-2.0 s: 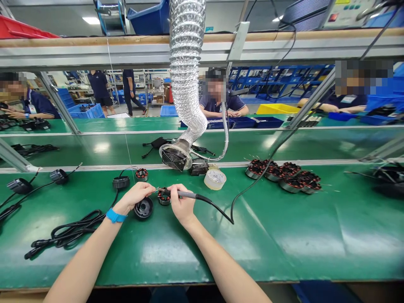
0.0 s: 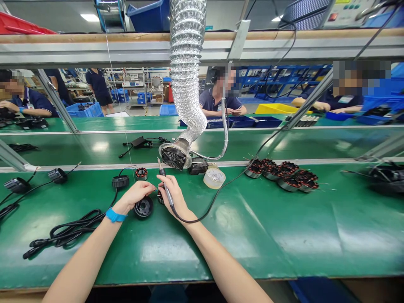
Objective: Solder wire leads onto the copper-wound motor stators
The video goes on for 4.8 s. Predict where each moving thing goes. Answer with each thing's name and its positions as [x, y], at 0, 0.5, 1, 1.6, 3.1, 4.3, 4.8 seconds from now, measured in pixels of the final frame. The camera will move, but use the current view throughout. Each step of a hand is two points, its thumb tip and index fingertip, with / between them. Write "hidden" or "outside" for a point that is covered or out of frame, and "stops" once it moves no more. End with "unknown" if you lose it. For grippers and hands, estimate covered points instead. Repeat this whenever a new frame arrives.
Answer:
soldering iron: [167, 190] [164, 191] [164, 191] [171, 190] [184, 201] [185, 199] [189, 196]
right hand: [163, 188]/[156, 176] [162, 188]/[154, 179] [161, 191]/[154, 181] [164, 192]/[162, 181] [179, 190]/[167, 197] [180, 188]/[169, 196] [184, 185]/[173, 191]

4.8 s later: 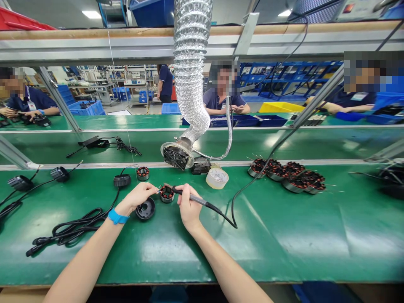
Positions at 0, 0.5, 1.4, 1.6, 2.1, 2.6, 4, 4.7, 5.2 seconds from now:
soldering iron: [191, 196] [174, 192] [175, 189] [175, 189] [175, 190] [174, 189] [179, 190] [178, 190] [174, 191]
copper-wound motor stator: [167, 194] [167, 193] [167, 191] [167, 190] [166, 191] [164, 191] [146, 149] stops
black motor cap with cable: [145, 208] [145, 209] [154, 212] [156, 213] [157, 207] [156, 207] hidden [83, 154] [83, 154]
left hand: [160, 189]/[157, 195] [160, 189]/[157, 195] [162, 195]/[155, 198] [166, 195]/[160, 198] [161, 188]/[157, 192] [163, 187]/[160, 188] [146, 153]/[142, 151] [123, 162]/[112, 166] [108, 165]/[104, 156]
right hand: [187, 185]/[176, 191] [165, 194]/[168, 179] [167, 199]/[168, 181] [167, 199]/[168, 181] [167, 200]/[167, 182] [165, 201]/[167, 181] [174, 186]/[171, 176] [175, 186]/[169, 176] [168, 191]/[165, 181]

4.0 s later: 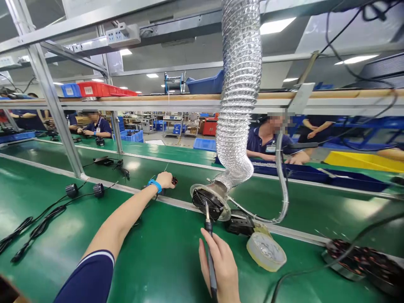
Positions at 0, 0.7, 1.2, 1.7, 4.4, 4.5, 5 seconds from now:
soldering iron: [210, 252] [209, 251] [203, 250] [201, 251] outside outside [204, 256]
copper-wound motor stator: [174, 181] [125, 189] stops
black motor cap with cable: [98, 190] [98, 190] [98, 190] [90, 191] [127, 240] [130, 241] [145, 272]
black motor cap with cable: [72, 191] [72, 191] [72, 191] [66, 194] [137, 258] [137, 260] outside
copper-wound motor stator: hidden hidden hidden hidden outside outside [195, 249]
copper-wound motor stator: hidden hidden hidden hidden outside outside [203, 280]
left hand: [174, 187]/[170, 184] [151, 192]/[140, 192] [137, 191]/[136, 181] [95, 187]/[90, 181] [123, 257]/[125, 253] [124, 257]/[126, 251] [134, 259]/[148, 252]
right hand: [204, 243]/[202, 229] [205, 243]/[200, 229] [195, 247]/[194, 232] [193, 247]/[192, 230] outside outside/[266, 299] [204, 263]/[189, 242]

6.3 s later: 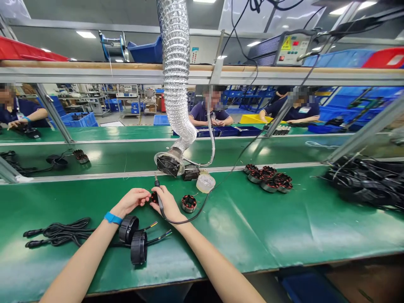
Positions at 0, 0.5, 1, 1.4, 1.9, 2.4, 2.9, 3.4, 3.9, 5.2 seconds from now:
soldering iron: [160, 199] [162, 198] [162, 196] [161, 197] [161, 197] [182, 197] [163, 199] [161, 195] [161, 198] [163, 198]
copper-wound motor stator: [155, 198] [156, 198] [156, 197] [154, 198] [153, 198] [148, 177] stops
copper-wound motor stator: [189, 204] [189, 204] [189, 204] [189, 204] [189, 204] [177, 201] [165, 198] [156, 196] [155, 199] [155, 200]
left hand: [151, 195]/[149, 197] [151, 190]/[148, 195] [151, 187]/[146, 193] [153, 184]/[149, 193] [152, 209]/[151, 195] [150, 184]/[146, 179] [148, 193]/[147, 190] [148, 189]/[147, 191] [150, 191]/[149, 194] [149, 190]/[147, 196]
right hand: [153, 204]/[151, 192] [152, 204]/[154, 191] [153, 204]/[153, 192] [152, 204]/[152, 192] [153, 204]/[153, 190] [181, 202]/[175, 193] [166, 205]/[158, 200] [152, 201]/[156, 190] [154, 202]/[153, 192] [156, 205]/[154, 194]

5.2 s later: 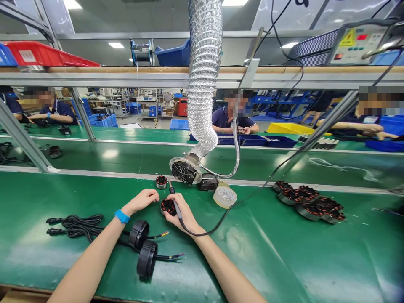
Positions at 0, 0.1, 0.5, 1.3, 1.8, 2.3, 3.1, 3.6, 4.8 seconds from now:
soldering iron: [176, 206] [176, 205] [175, 205] [178, 205] [176, 205] [171, 200] [174, 202] [167, 206] [172, 205]
black motor cap with cable: [139, 234] [139, 234] [139, 234] [137, 236] [135, 213] [139, 213] [140, 215] [139, 221] [142, 219]
copper-wound motor stator: [168, 207] [168, 207] [167, 206] [170, 206] [167, 205] [162, 205] [162, 205] [159, 208] [163, 208]
solder wire strand: [141, 164] [141, 164] [140, 163] [141, 180] [126, 167] [142, 169] [144, 169] [132, 175] [131, 176]
left hand: [162, 196]/[160, 202] [165, 196]/[163, 202] [150, 180]/[151, 180] [163, 232]/[156, 231] [148, 195]/[146, 203] [151, 198]/[154, 204] [156, 202]/[159, 202] [157, 210]/[156, 211] [156, 208]/[156, 210]
right hand: [168, 212]/[167, 200] [168, 212]/[167, 201] [168, 212]/[168, 201] [170, 209]/[170, 198] [168, 208]/[168, 199] [160, 197]/[162, 191] [163, 199]/[165, 192] [158, 203]/[158, 197] [160, 203]/[162, 196]

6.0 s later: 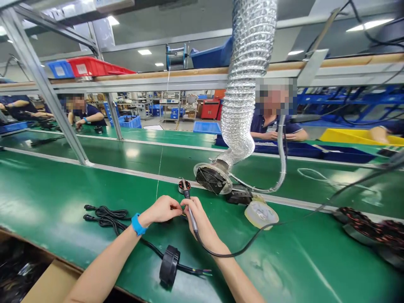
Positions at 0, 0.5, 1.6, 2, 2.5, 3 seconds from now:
soldering iron: [191, 215] [199, 211] [217, 212] stops
left hand: [181, 212]/[181, 218] [181, 200]/[180, 204] [185, 199]/[182, 202] stops
right hand: [188, 213]/[180, 207] [194, 202]/[190, 195] [206, 203]/[200, 203] stops

